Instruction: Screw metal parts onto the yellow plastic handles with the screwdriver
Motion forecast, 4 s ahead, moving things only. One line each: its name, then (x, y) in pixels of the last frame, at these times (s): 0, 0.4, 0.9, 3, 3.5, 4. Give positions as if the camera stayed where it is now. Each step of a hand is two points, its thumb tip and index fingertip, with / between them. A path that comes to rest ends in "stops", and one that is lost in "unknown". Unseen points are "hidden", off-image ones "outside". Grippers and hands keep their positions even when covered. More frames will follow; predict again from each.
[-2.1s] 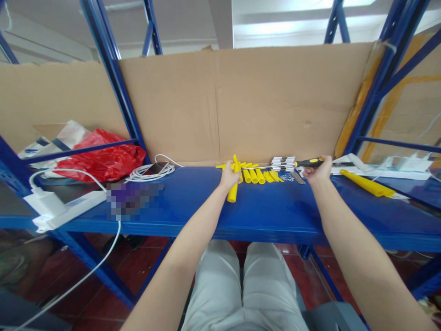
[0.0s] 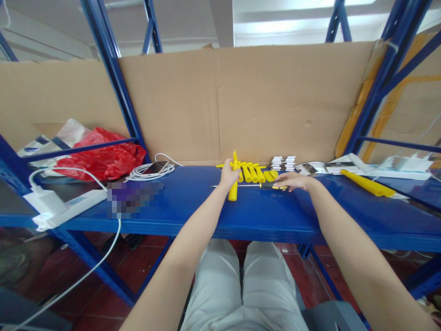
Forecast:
right hand: (271, 187)/(274, 182) (277, 190)/(279, 183) (275, 177)/(281, 178) (294, 174)/(289, 175) (295, 177)/(293, 180) (291, 184)/(289, 184)

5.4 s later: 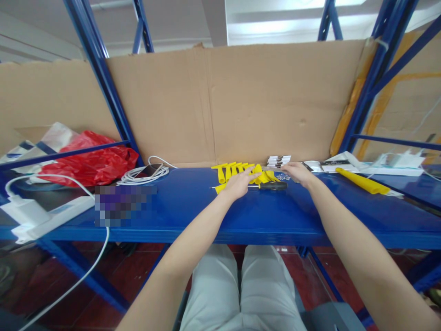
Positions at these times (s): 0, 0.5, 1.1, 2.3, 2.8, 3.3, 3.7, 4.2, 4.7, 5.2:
yellow T-shaped plastic handle: (236, 183) (236, 183) (236, 183) (239, 185) (236, 184) (235, 183) (244, 178) (261, 166) (215, 173) (215, 174)
small yellow plastic clamp strip: hidden hidden hidden (265, 177) (270, 166) (269, 175) stops
left hand: (245, 182)/(261, 173) (244, 181)/(260, 173) (245, 181)/(261, 173) (248, 182)/(262, 174) (243, 180)/(256, 171) (241, 181)/(255, 170) (244, 179)/(252, 164) (251, 179)/(260, 166) (217, 172)/(219, 166) (219, 175)/(219, 170)
right hand: (279, 169)/(280, 173) (298, 172)/(298, 172) (296, 173)/(300, 173) (267, 175)/(254, 171) (272, 167)/(269, 164) (267, 169)/(264, 166) (252, 170)/(251, 167) (277, 149)/(276, 150) (272, 160)/(274, 160) (271, 162)/(271, 162)

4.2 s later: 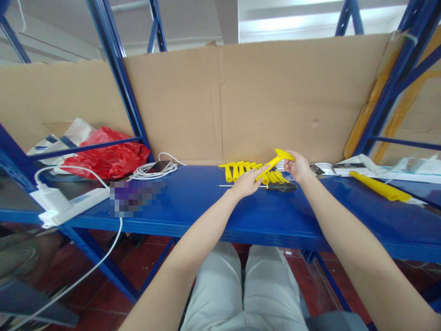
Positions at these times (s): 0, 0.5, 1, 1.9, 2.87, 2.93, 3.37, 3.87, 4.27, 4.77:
yellow T-shaped plastic handle: (270, 165) (222, 170) (223, 172) (219, 171) stops
yellow T-shaped plastic handle: (376, 188) (376, 188) (376, 188) (376, 188) (376, 188) (376, 188) (376, 188) (375, 186) (343, 145) (271, 158)
black and white packaging card: hidden hidden hidden hidden hidden hidden hidden hidden (344, 125) (260, 143)
left hand: (259, 178)/(269, 165) (224, 169)/(227, 164) (226, 173)/(227, 168) (230, 176)/(229, 170) (238, 173)/(241, 167) (238, 173)/(241, 167) (239, 174)/(243, 167) (239, 174)/(243, 166) (240, 172)/(243, 164) (247, 164)/(240, 154)
right hand: (287, 149)/(286, 150) (282, 159)/(283, 159) (280, 162)/(280, 162) (276, 164)/(279, 163) (311, 174)/(312, 172) (311, 174)/(312, 172) (350, 177)/(364, 169) (354, 186)/(363, 176) (333, 154)/(343, 150) (273, 166)/(274, 161)

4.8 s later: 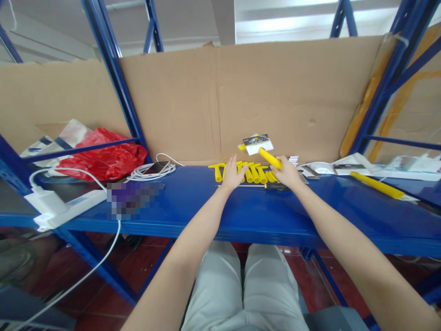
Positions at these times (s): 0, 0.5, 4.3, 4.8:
yellow T-shaped plastic handle: (269, 158) (261, 164) (219, 168) (233, 172)
black and white packaging card: (258, 143) (247, 153) (320, 164) hidden
left hand: (245, 165)/(238, 155) (247, 162)/(246, 157) (225, 163)/(221, 160) (232, 166)/(229, 161)

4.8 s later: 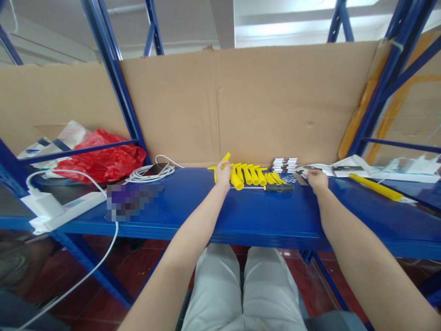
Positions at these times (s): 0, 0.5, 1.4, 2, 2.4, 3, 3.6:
long screwdriver with black and yellow grip: (264, 188) (264, 188) (264, 188) (267, 179) (276, 171) (283, 166) (283, 165)
yellow T-shaped plastic handle: (232, 174) (237, 176) (236, 187) (231, 186) stops
left hand: (231, 167)/(228, 162) (237, 167)/(230, 160) (244, 175)/(240, 172) (240, 175)/(237, 173) stops
right hand: (307, 176)/(305, 173) (301, 174)/(299, 172) (269, 187)/(270, 183) (282, 180)/(277, 174) (293, 169)/(286, 164) (300, 165)/(296, 161) (301, 166)/(296, 162)

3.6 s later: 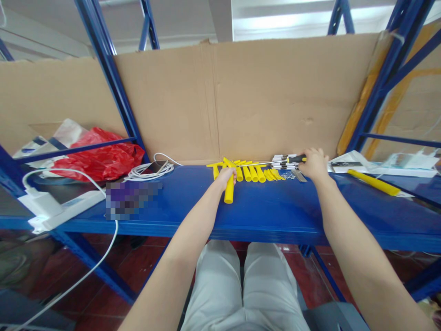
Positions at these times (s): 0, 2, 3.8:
right hand: (300, 162)/(295, 158) (317, 138)/(318, 137) (312, 141)/(305, 149)

